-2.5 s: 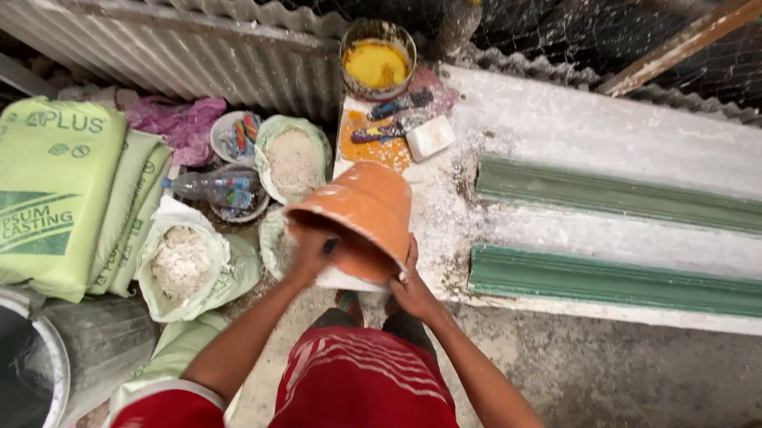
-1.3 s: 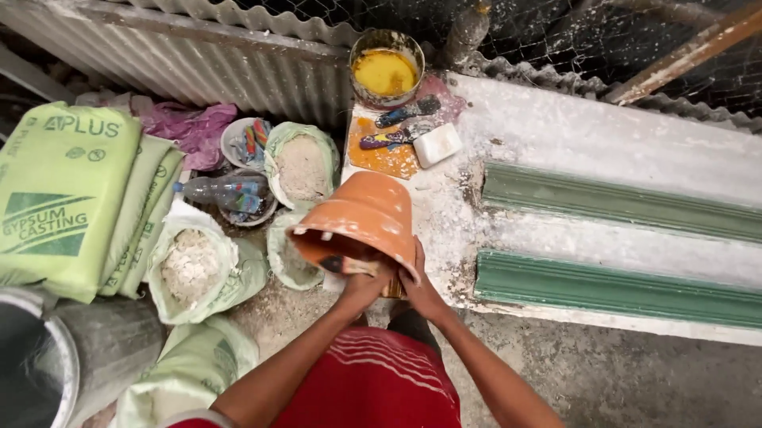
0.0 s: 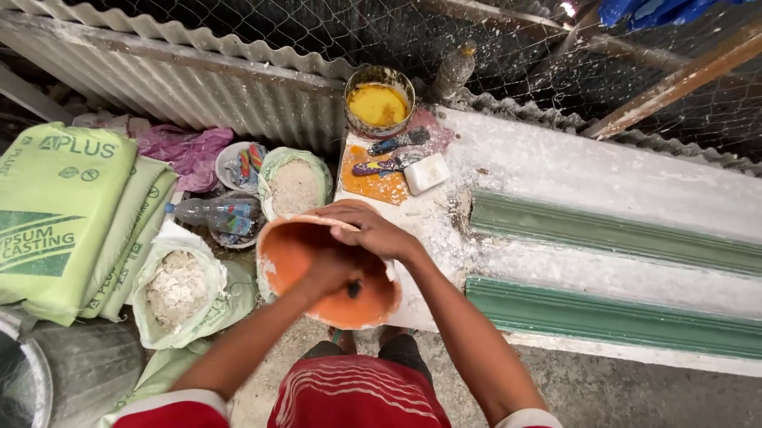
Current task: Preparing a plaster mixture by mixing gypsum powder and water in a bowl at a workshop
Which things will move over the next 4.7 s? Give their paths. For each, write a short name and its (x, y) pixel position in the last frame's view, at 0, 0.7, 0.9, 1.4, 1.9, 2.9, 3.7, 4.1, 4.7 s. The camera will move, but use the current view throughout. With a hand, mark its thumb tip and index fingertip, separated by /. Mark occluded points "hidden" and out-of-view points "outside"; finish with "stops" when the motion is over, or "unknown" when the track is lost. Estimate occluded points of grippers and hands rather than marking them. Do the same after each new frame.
orange plastic bucket: (330, 269) (339, 257) (337, 260) (335, 261) (335, 264) (330, 263) (341, 259) (396, 255) (494, 337)
wooden paintbrush with black tip: (354, 283) (309, 239) (357, 277) (325, 267) (352, 289) (348, 261) (282, 230) (257, 181) (387, 92)
left hand: (360, 271)/(354, 279) (307, 250)/(302, 217) (386, 300)/(378, 288) (332, 283)/(328, 285) (387, 287)/(378, 277) (380, 266)/(372, 257) (327, 236)/(327, 233) (283, 182)/(274, 183) (389, 104)/(378, 97)
right hand: (326, 228)/(313, 218) (360, 211)/(347, 199) (353, 214)/(343, 203) (375, 207)/(361, 197) (356, 222)/(341, 212) (341, 212)/(327, 202) (368, 209)/(353, 201) (445, 263)/(435, 253) (526, 388)/(524, 384)

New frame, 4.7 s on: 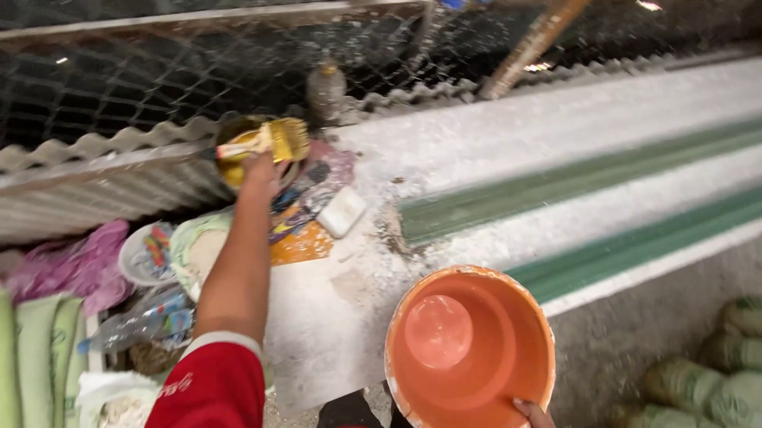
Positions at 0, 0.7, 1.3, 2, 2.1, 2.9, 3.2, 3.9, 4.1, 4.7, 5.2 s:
orange plastic bucket: (469, 350) (607, 362) outside outside outside outside outside outside outside outside outside
wooden paintbrush with black tip: (262, 144) (423, 191) hidden hidden hidden hidden hidden hidden hidden hidden hidden
left hand: (273, 147)/(259, 142) (575, 292)/(567, 286) outside/(753, 307) outside outside outside outside outside outside outside outside
right hand: (514, 395)/(512, 383) (650, 415)/(627, 379) outside outside outside outside outside outside outside outside outside

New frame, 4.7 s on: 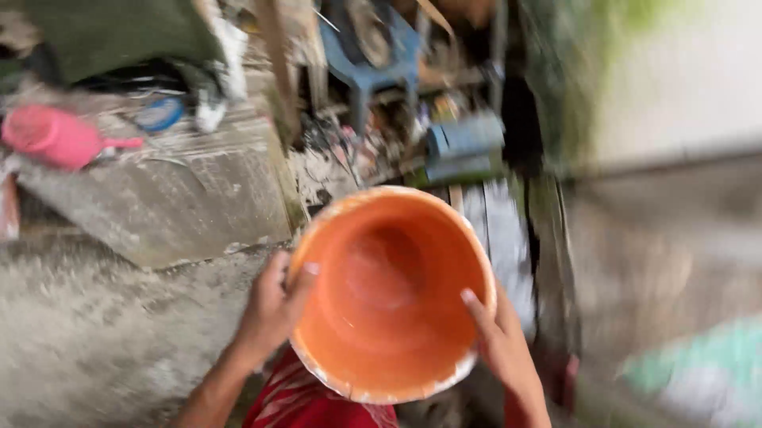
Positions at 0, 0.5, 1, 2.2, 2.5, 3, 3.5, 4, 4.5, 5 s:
orange plastic bucket: (391, 294) (389, 288) (344, 343) (298, 283) stops
pink plastic water dipper: (55, 136) (55, 136) (55, 136) (55, 136) (55, 136) (55, 136) (55, 136) (128, 172) (283, 230) (335, 181)
left hand: (314, 269)/(294, 286) (330, 383)/(341, 418) (364, 420)/(377, 418) (317, 294)/(320, 299) (285, 305)/(282, 326) (253, 222)/(223, 223) (156, 171)/(126, 157) (144, 178)/(136, 171) (304, 255)/(310, 256) (337, 218)/(324, 203)
right hand: (466, 291)/(461, 263) (442, 207)/(428, 175) (333, 301)/(308, 276) (297, 295)/(267, 297) (305, 274)/(277, 273) (339, 187)/(321, 172) (349, 170)/(344, 164) (357, 169)/(349, 156) (361, 172)/(350, 157) (343, 164)/(353, 155)

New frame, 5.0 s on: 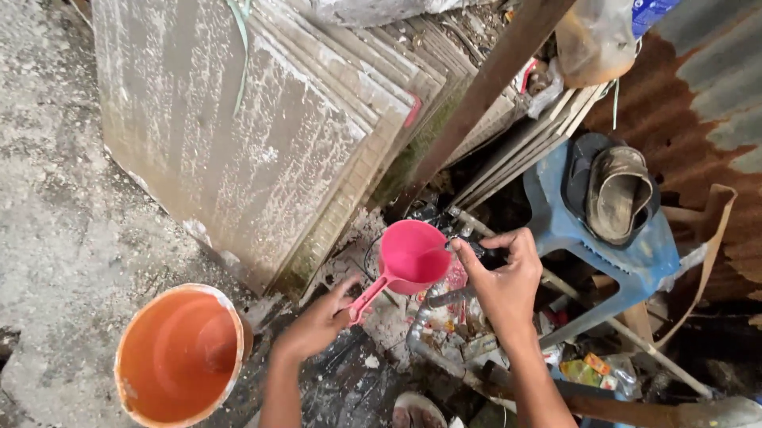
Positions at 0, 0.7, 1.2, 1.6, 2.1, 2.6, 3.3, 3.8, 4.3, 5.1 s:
pink plastic water dipper: (413, 257) (363, 262) (379, 251) (403, 241) (416, 244) (417, 244) (406, 246) stops
left hand: (351, 313)/(359, 275) (353, 285)/(342, 284) (367, 275)/(372, 295) (391, 284)/(392, 278) (397, 301)/(397, 286) (398, 282)/(397, 282) (390, 285)/(386, 285) stops
right hand: (459, 243)/(486, 247) (468, 239)/(489, 247) (490, 240)/(478, 224) (491, 242)/(469, 230) stops

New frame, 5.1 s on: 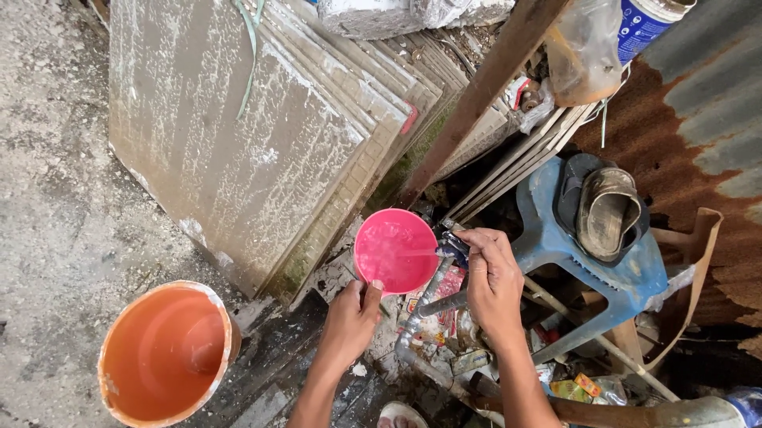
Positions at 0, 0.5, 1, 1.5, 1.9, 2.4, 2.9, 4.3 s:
left hand: (378, 291)/(376, 287) (377, 289)/(378, 291) (377, 290)/(379, 297) (380, 294)/(380, 303) stops

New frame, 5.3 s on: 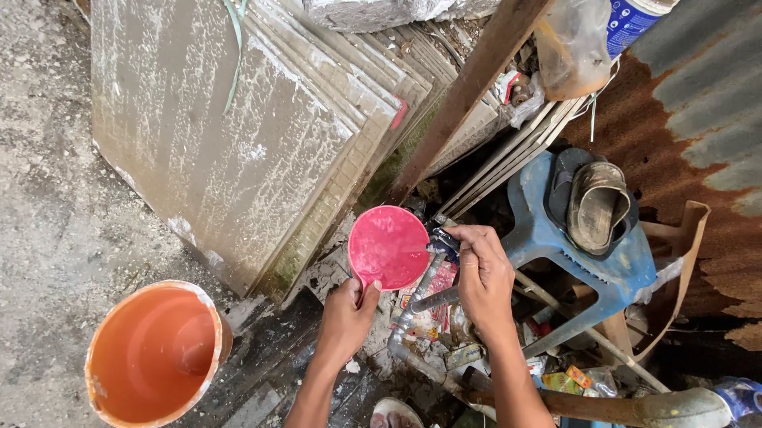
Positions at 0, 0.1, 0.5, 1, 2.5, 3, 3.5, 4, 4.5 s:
orange plastic bucket: (156, 353) (156, 353) (156, 353) (156, 353) (166, 335) (160, 325) stops
pink plastic water dipper: (388, 248) (390, 249) (394, 253) (378, 276) (151, 348) (154, 336) (144, 324) (198, 250) (325, 260)
left hand: (374, 293)/(374, 302) (376, 293)/(376, 299) (379, 297)/(378, 301) (362, 317)/(337, 338) (166, 373)/(171, 394) (175, 349)/(166, 364) (167, 369)/(159, 348) (213, 295)/(210, 283) (303, 296)/(295, 306)
right hand: (471, 244)/(449, 232) (471, 243)/(448, 231) (470, 253)/(441, 248) (479, 263)/(458, 273) (232, 326)/(241, 316) (220, 321)/(222, 314) (224, 312)/(247, 279) (259, 274)/(270, 254) (433, 247)/(435, 216)

